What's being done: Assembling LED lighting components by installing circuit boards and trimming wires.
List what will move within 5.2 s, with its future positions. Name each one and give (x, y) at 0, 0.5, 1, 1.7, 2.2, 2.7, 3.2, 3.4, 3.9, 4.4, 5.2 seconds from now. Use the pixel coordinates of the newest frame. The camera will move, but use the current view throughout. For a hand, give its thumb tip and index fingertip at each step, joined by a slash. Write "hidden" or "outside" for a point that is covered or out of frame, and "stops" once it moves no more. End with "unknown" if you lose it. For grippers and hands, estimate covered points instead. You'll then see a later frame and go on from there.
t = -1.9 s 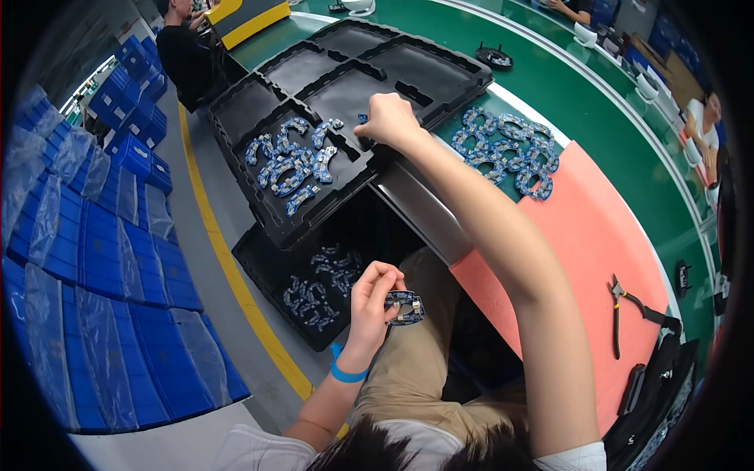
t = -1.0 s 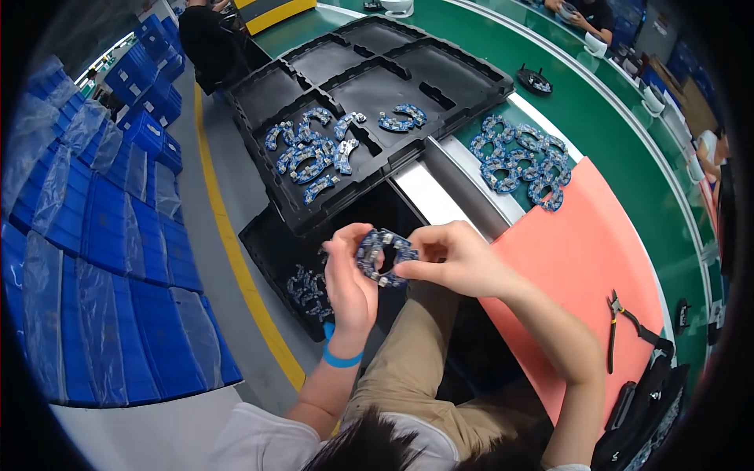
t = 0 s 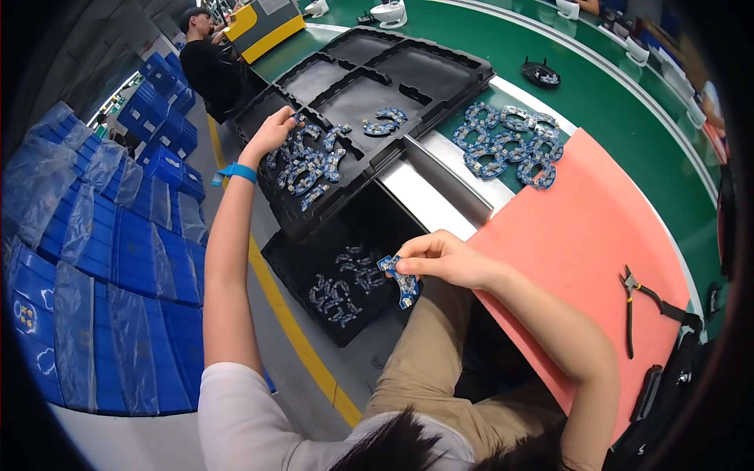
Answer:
curved blue circuit board: (402, 281) (399, 283) (395, 257) (303, 135) (314, 130) (311, 136) hidden hidden hidden hidden hidden
blue ring circuit board: (536, 173) (536, 173) (536, 173) (536, 173) (536, 173) (536, 173) (536, 173) (533, 175) (544, 174) (559, 163) (556, 164)
blue ring circuit board: (545, 150) (545, 150) (545, 150) (545, 150) (545, 150) (545, 150) (545, 150) (546, 152) (553, 149) (569, 148) (566, 150)
left hand: (293, 117)/(294, 119) (301, 120)/(305, 118) (345, 168)/(350, 170) (304, 128)/(308, 125) (315, 120)/(318, 116) (292, 137)/(296, 134) (292, 148)/(300, 141) (291, 150)/(299, 144) (296, 149)/(302, 132) (296, 152)/(298, 140) (289, 147)/(297, 140)
right hand: (400, 266)/(393, 273) (397, 270)/(390, 275) (396, 251)/(399, 249) (408, 237)/(407, 241) (410, 235)/(407, 246) (417, 224)/(415, 234) (531, 151)/(537, 144) (537, 163)/(554, 150) (549, 165)/(563, 139) (568, 153)/(569, 140) (566, 152)/(566, 141)

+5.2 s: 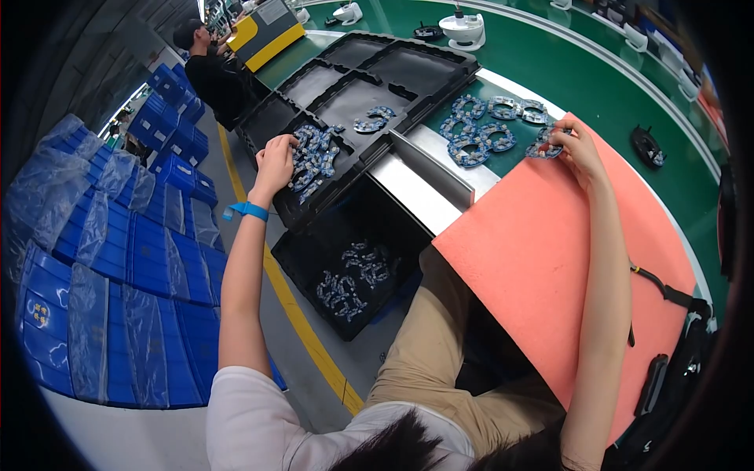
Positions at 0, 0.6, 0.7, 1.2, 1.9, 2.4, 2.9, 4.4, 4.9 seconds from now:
blue ring circuit board: (543, 148) (548, 143) (540, 146) (415, 203) (401, 230) (383, 239) (414, 190) (407, 177) (389, 99)
blue ring circuit board: (554, 134) (555, 121) (538, 111) (451, 163) (439, 258) (432, 259) (454, 229) (437, 231) (434, 234)
left hand: (290, 148)/(298, 141) (305, 145)/(309, 140) (335, 172)/(340, 166) (397, 207)/(402, 192) (360, 206)/(376, 220) (379, 246)/(381, 239) (327, 183)/(321, 173) (392, 165)/(389, 172) (387, 94)/(381, 94)
right hand: (554, 137)/(555, 126) (555, 131)/(553, 114) (539, 131)/(537, 109) (435, 150)/(454, 135) (392, 217)/(414, 223) (399, 214)/(399, 227) (424, 187)/(409, 201) (417, 184)/(409, 189) (417, 191)/(412, 202)

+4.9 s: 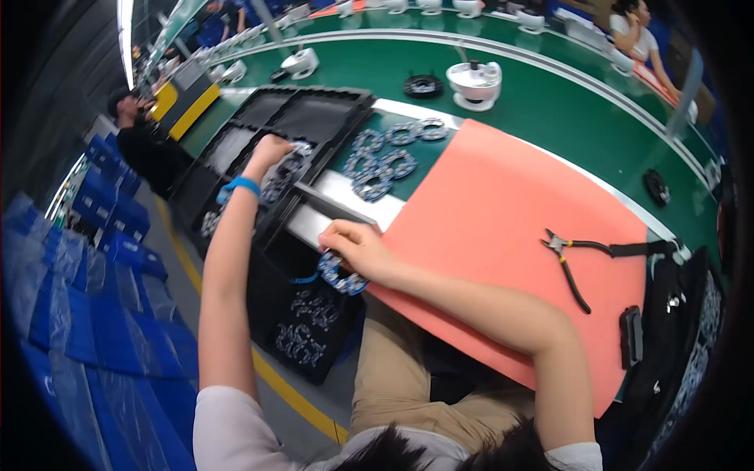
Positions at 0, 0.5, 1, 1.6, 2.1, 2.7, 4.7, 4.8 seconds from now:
blue ring circuit board: (342, 273) (324, 195) (339, 210) (329, 198) (358, 187) hidden hidden hidden
blue ring circuit board: (402, 133) (402, 133) (402, 133) (402, 133) (402, 133) (402, 133) (385, 109) (405, 122)
blue ring circuit board: (432, 130) (432, 130) (432, 130) (432, 130) (432, 130) (432, 130) (416, 122) (420, 143)
left hand: (294, 148)/(288, 149) (318, 198)/(329, 196) (331, 222)/(340, 214) (303, 193)/(320, 194) (257, 165)/(257, 165) (310, 184)/(306, 185) (410, 150)/(417, 154) (406, 123)/(423, 124)
right hand: (325, 236)/(324, 248) (326, 181)/(334, 168) (352, 164)/(351, 209) (350, 184)/(342, 190) (370, 170)/(370, 166) (361, 180)/(361, 175) (425, 151)/(429, 137) (434, 163)/(434, 147)

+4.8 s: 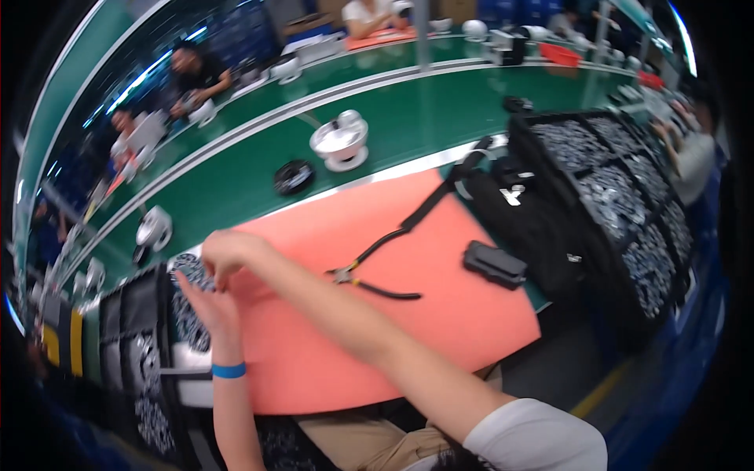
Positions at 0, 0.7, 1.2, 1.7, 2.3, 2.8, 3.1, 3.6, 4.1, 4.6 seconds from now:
white dome camera housing: (339, 141) (370, 132) (316, 208) (301, 207) stops
blue ring circuit board: (186, 270) (227, 226) (210, 226) (263, 248) (269, 258) (263, 253) (267, 278) (171, 317) (130, 344) hidden
blue ring circuit board: (204, 279) (241, 255) (222, 266) (239, 293) (237, 307) (240, 316) (202, 364) (132, 387) (128, 391) (106, 368)
left hand: (183, 274)/(199, 260) (227, 244)/(233, 240) (205, 250)/(214, 253) (226, 247)/(242, 267) (238, 253)/(251, 268) (247, 265)/(257, 255) (196, 312)/(207, 311) (120, 365)/(127, 373) (116, 368)/(130, 370) (104, 363)/(106, 354)
right hand: (225, 286)/(217, 272) (371, 146)/(377, 140) (332, 223)/(318, 211) (239, 225)/(261, 249) (253, 226)/(260, 239) (253, 222)/(254, 239) (249, 252)/(256, 274) (174, 308)/(179, 309) (133, 336)/(133, 331) (110, 351)/(116, 358)

